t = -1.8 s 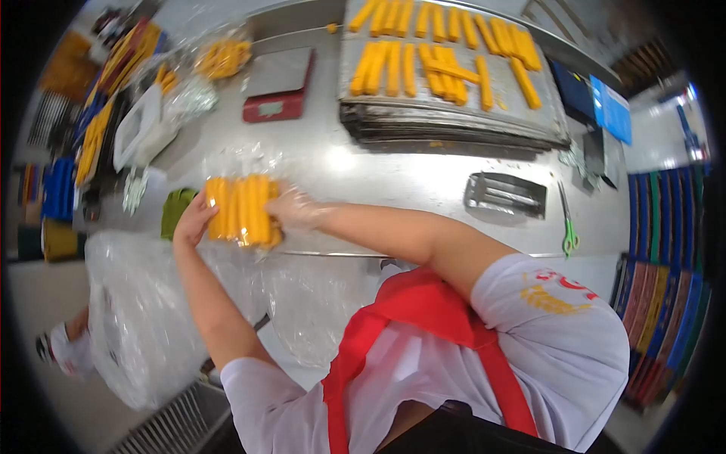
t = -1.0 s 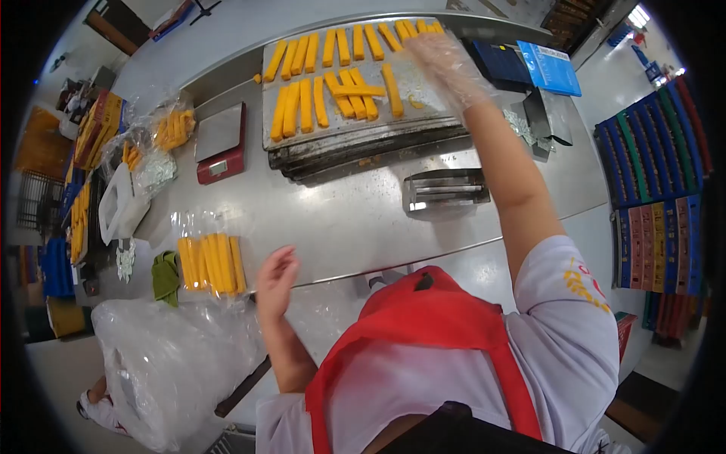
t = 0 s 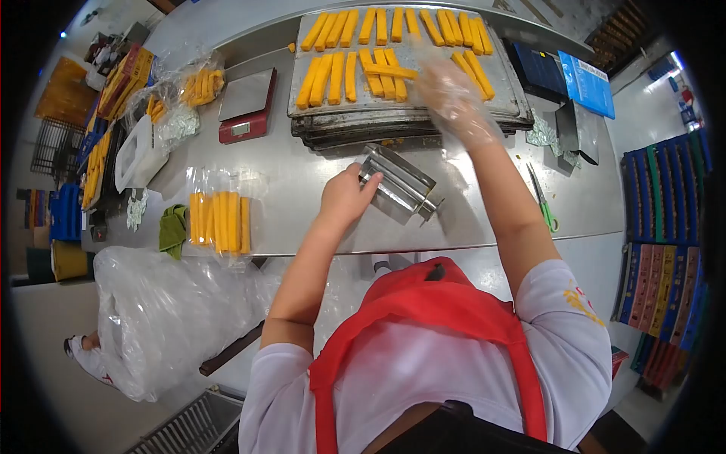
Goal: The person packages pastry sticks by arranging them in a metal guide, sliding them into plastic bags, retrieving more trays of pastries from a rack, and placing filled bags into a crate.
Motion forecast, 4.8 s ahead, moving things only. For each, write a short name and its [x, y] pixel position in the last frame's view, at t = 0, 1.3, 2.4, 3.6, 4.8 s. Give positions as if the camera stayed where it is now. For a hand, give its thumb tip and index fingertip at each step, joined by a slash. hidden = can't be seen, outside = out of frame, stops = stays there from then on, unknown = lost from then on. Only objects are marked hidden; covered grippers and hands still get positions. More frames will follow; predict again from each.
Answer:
metal guide with plunger: [399, 182] [356, 195] [358, 189] [371, 203] [364, 200]
bunch of yellow pastry sticks: [383, 76] [383, 76] [409, 76] [374, 204] [368, 199]
left hand: [379, 178]/[358, 167] [348, 219]/[328, 177] [349, 215]/[327, 175] [357, 228]/[348, 176] [354, 226]/[340, 181]
right hand: [433, 77]/[431, 55] outside [443, 99]/[448, 84] [398, 186]/[410, 186] [314, 87]/[326, 53]

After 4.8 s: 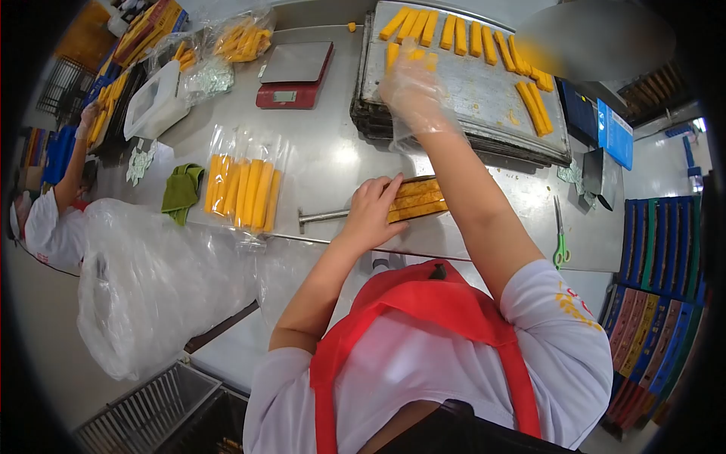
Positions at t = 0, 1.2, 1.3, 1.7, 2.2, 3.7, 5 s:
bunch of yellow pastry sticks: [416, 200] [418, 204] [420, 204] [421, 205] [424, 215] [423, 182] [425, 179]
pair of yellow pastry sticks: [397, 57] [371, 63] [380, 60] [498, 97] [409, 192] [419, 200] [423, 197]
left hand: [402, 225]/[399, 177] [401, 224]/[408, 185] [402, 226]/[409, 192] [402, 224]/[402, 189] [402, 223]/[407, 193] [402, 213]/[408, 168] [406, 211]/[410, 164]
right hand: [394, 74]/[412, 44] [387, 82]/[390, 70] [392, 78]/[396, 64] [506, 109]/[515, 94] [432, 190]/[434, 192] [423, 106]/[437, 108] [426, 61]/[432, 66]

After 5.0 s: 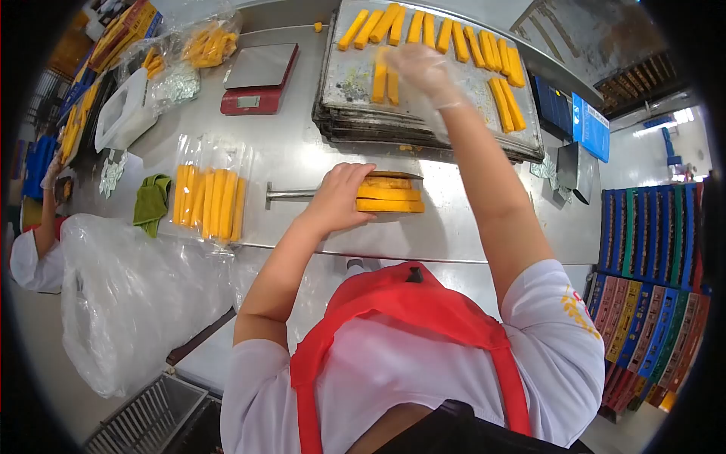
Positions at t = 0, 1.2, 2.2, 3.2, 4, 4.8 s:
yellow pastry stick: [394, 83] [389, 186] [391, 180] stops
bunch of yellow pastry sticks: [369, 28] [369, 28] [369, 28] [366, 17] [441, 74] [429, 82]
left hand: [370, 215]/[373, 167] [375, 220]/[382, 156] [375, 215]/[371, 156] [378, 217]/[374, 158] [380, 215]/[378, 157] [378, 215]/[377, 150]
right hand: [388, 60]/[395, 65] [420, 196]/[419, 185] [376, 25]/[385, 22] [364, 33]/[380, 19] [455, 95]/[456, 91] [441, 105]/[457, 81]

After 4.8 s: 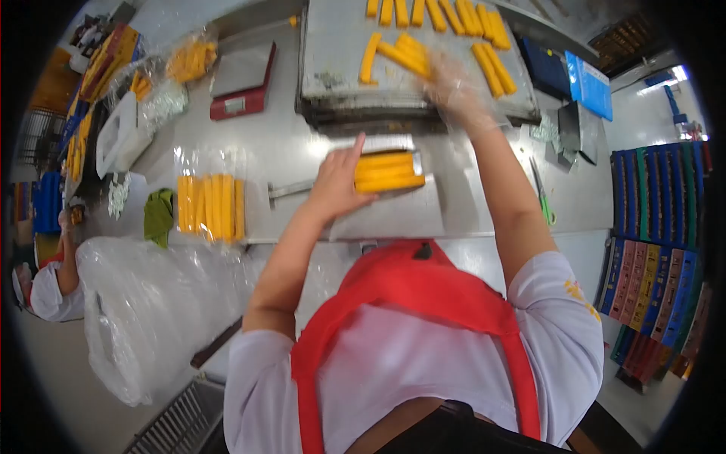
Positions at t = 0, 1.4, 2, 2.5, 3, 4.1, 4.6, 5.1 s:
metal guide with plunger: [383, 171] [407, 172] stops
bunch of yellow pastry sticks: [407, 57] [410, 169] stops
empty clear plastic bag: hidden hidden hidden hidden hidden hidden [339, 310] [417, 259]
small white sachet: hidden hidden [547, 135] hidden hidden hidden [387, 299] [395, 286]
left hand: [373, 197]/[361, 133] [275, 244]/[272, 237] [307, 302]/[300, 298] [309, 311]/[303, 307] [296, 286]/[290, 283] [275, 336]/[267, 329] [302, 339]/[297, 322] [332, 313]/[334, 279]
right hand: [423, 78]/[435, 52] [537, 114]/[547, 103] [551, 136]/[549, 126] [582, 151]/[584, 137] [484, 272]/[488, 260] [450, 277]/[449, 266] [390, 302]/[381, 278] [494, 254]/[492, 254]

